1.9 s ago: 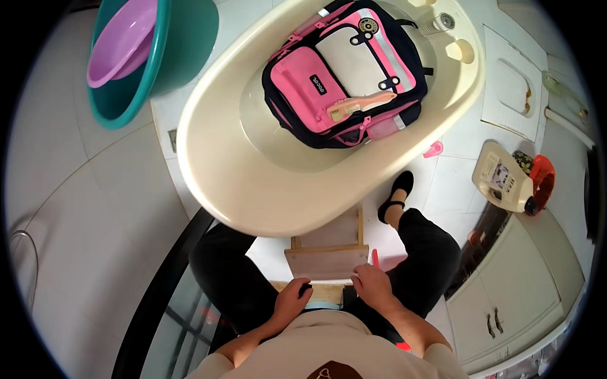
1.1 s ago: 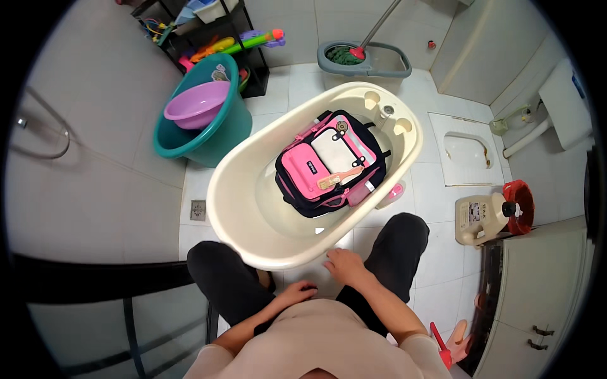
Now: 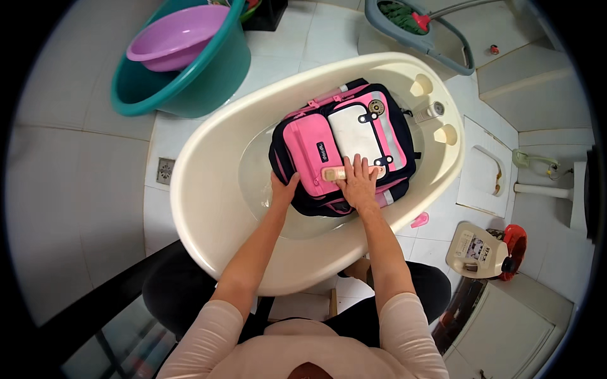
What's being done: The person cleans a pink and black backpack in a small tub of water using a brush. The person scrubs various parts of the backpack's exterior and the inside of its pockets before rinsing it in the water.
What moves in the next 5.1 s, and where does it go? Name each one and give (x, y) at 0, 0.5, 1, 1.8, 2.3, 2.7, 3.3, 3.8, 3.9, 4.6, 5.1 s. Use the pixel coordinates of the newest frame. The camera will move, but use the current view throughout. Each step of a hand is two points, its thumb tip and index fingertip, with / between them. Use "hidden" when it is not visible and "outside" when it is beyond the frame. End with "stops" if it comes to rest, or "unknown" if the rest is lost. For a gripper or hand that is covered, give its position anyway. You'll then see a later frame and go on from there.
pink and black backpack: (341, 149) (344, 148) (334, 157) (338, 164) (339, 166) (338, 166) (330, 164) stops
pink scrub brush: (351, 173) (351, 173) (335, 164) (301, 162) (290, 163) (303, 171) (349, 176) (444, 190) (444, 216) (380, 225) (378, 222)
left hand: (293, 174)/(274, 169) (300, 169)/(274, 164) (297, 185)/(288, 181) (304, 210)/(290, 203) (309, 213)/(293, 208) (310, 213)/(292, 209) (289, 203)/(268, 198) (342, 204)/(340, 196) (385, 212)/(388, 203) (418, 210)/(417, 205) (415, 208)/(413, 199)
right hand: (340, 178)/(348, 157) (336, 176)/(345, 154) (332, 176)/(343, 166) (296, 171)/(294, 159) (284, 171)/(285, 152) (296, 177)/(297, 162) (347, 181)/(353, 177) (446, 204)/(440, 202) (448, 222)/(438, 223) (402, 231)/(394, 227) (400, 228)/(392, 225)

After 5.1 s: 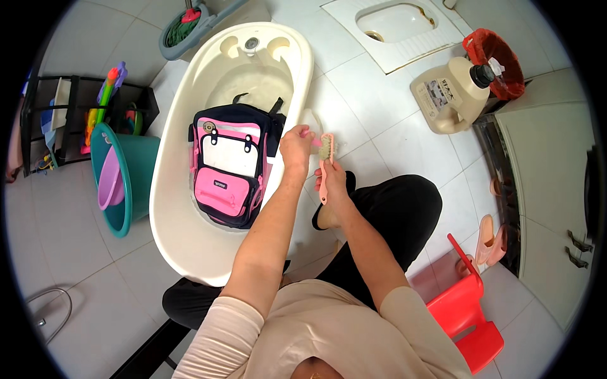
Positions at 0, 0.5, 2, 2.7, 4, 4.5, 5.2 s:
pink and black backpack: (233, 165) (233, 165) (233, 165) (235, 163) (224, 180) stops
pink scrub brush: (325, 164) (324, 160) (250, 154) (243, 192) (218, 208) (231, 210) (229, 196)
left hand: (311, 132)/(306, 126) (309, 131)/(302, 128) (243, 204)/(241, 199) (227, 201)/(229, 207) (235, 216)/(229, 207) (235, 214)/(228, 207) (203, 203)/(201, 210)
right hand: (326, 158)/(319, 161) (323, 156)/(316, 158) (262, 155)/(259, 161) (247, 195)/(248, 197) (229, 209)/(218, 205) (239, 210)/(224, 206) (240, 203)/(230, 194)

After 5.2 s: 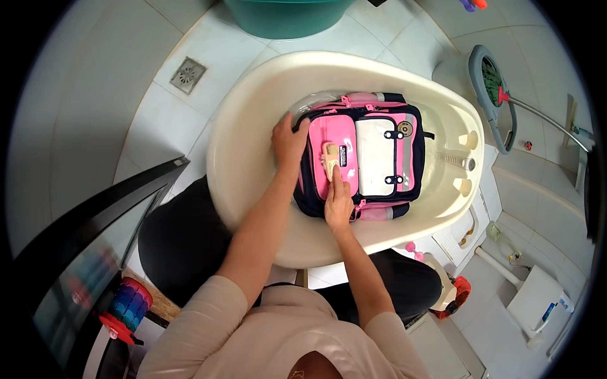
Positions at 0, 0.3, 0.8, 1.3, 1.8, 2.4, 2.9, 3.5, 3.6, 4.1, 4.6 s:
pink and black backpack: (359, 156) (365, 159) (363, 160) (370, 161) (370, 161) (370, 160) (374, 160) (373, 158) (373, 160) (371, 163) (385, 177)
pink scrub brush: (331, 163) (349, 124) (325, 148) (356, 134) (345, 140) (342, 149) (358, 152) (372, 170) (372, 166) (352, 174) (376, 170)
left hand: (303, 119)/(282, 110) (320, 126)/(314, 118) (312, 131)/(306, 125) (320, 137)/(313, 132) (320, 134)/(314, 134) (320, 136)/(314, 136) (324, 134)/(315, 135) (346, 127)/(325, 120) (349, 129)/(330, 127) (337, 146)/(315, 142) (351, 176)/(331, 175)
right hand: (331, 183)/(337, 165) (341, 148)/(349, 128) (323, 171)/(328, 149) (347, 155)/(356, 134) (345, 160)/(351, 140) (337, 169)/(346, 150) (353, 164)/(364, 154) (364, 178)/(372, 175) (366, 176)/(371, 171) (341, 193)/(359, 177) (362, 185)/(380, 169)

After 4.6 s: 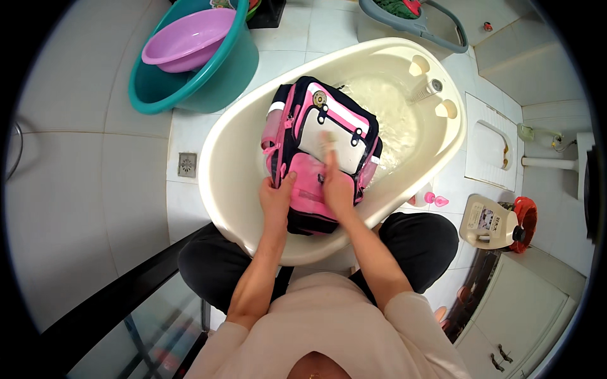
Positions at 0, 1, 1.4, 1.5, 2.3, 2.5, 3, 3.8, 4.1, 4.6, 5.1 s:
pink and black backpack: (321, 153) (321, 157) (320, 158) (318, 158) (302, 154) (286, 161) (288, 160) (287, 159) (284, 160) (290, 158) (295, 157)
pink scrub brush: (328, 152) (314, 151) (338, 158) (357, 164) (346, 153) (333, 141) (295, 192) (278, 191) (290, 190) (295, 194) (311, 174)
left hand: (292, 171)/(283, 179) (289, 169)/(277, 172) (286, 168)/(274, 170) (284, 169)/(273, 170) (294, 200)/(279, 183) (271, 212)/(252, 197) (270, 197)/(255, 188) (278, 204)/(268, 190) (278, 206)/(268, 192) (272, 194)/(276, 187) (273, 192)/(272, 187)
right hand: (325, 170)/(331, 149) (315, 170)/(318, 149) (335, 173)/(344, 156) (345, 175)/(357, 166) (332, 165)/(329, 161) (325, 159)/(324, 151) (308, 202)/(308, 180) (289, 211)/(287, 192) (303, 208)/(294, 185) (304, 211)/(304, 190) (312, 191)/(315, 173)

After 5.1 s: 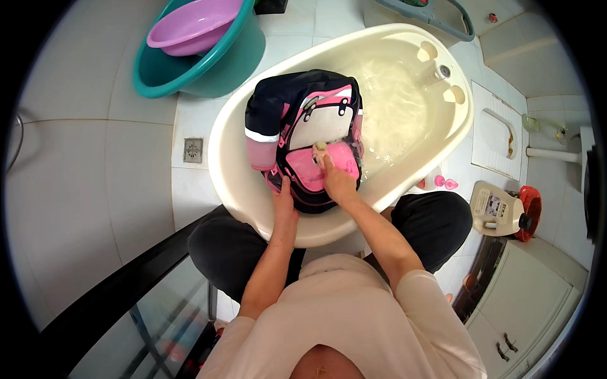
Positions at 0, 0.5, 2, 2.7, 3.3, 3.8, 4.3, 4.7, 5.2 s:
pink and black backpack: (305, 139) (301, 141) (303, 141) (310, 136) (317, 131) (324, 141) (342, 131) (339, 121) (307, 142)
pink scrub brush: (322, 156) (300, 179) (312, 180) (363, 161) (389, 117) (404, 85) (385, 80) (392, 50) (299, 60)
left hand: (284, 176)/(282, 170) (282, 180)/(276, 172) (292, 182)/(283, 173) (309, 114)/(297, 87) (288, 122)/(275, 115) (274, 170)/(265, 168) (307, 109)/(284, 71) (324, 117)/(303, 105) (278, 153)/(277, 151)
right hand: (324, 174)/(327, 155) (310, 197)/(308, 179) (321, 193)/(316, 175) (352, 172)/(357, 171) (369, 134)/(372, 129) (379, 114)/(389, 108) (388, 119)/(389, 109) (390, 90)/(391, 77) (313, 83)/(311, 79)

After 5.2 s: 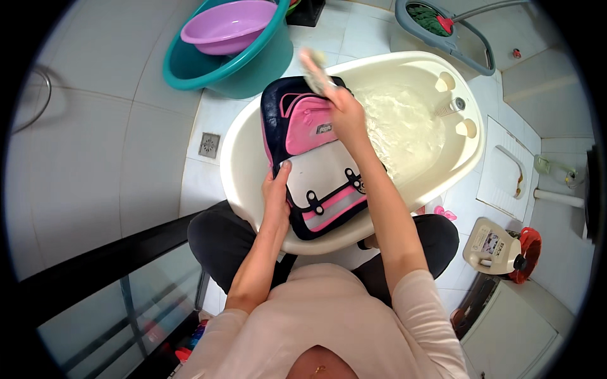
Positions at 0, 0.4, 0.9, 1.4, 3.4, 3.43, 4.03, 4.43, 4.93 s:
pink and black backpack: (316, 156) (318, 155) (322, 159) (329, 159) (331, 158) (329, 159) (333, 157) stops
pink scrub brush: (320, 78) (299, 183) (340, 165) (358, 159) (329, 167) (321, 174) (327, 157) (328, 165) (364, 164)
left hand: (287, 161)/(287, 160) (281, 165)/(286, 167) (287, 166)/(291, 167) (294, 165)/(298, 167) (296, 165)/(305, 168) (294, 165)/(303, 169) (300, 162)/(312, 166) stops
right hand: (330, 101)/(328, 97) (313, 210)/(310, 188) (340, 186)/(346, 172) (356, 173)/(362, 160) (327, 185)/(334, 173) (322, 191)/(329, 179) (324, 172)/(331, 163) (329, 182)/(339, 172) (363, 180)/(367, 171)

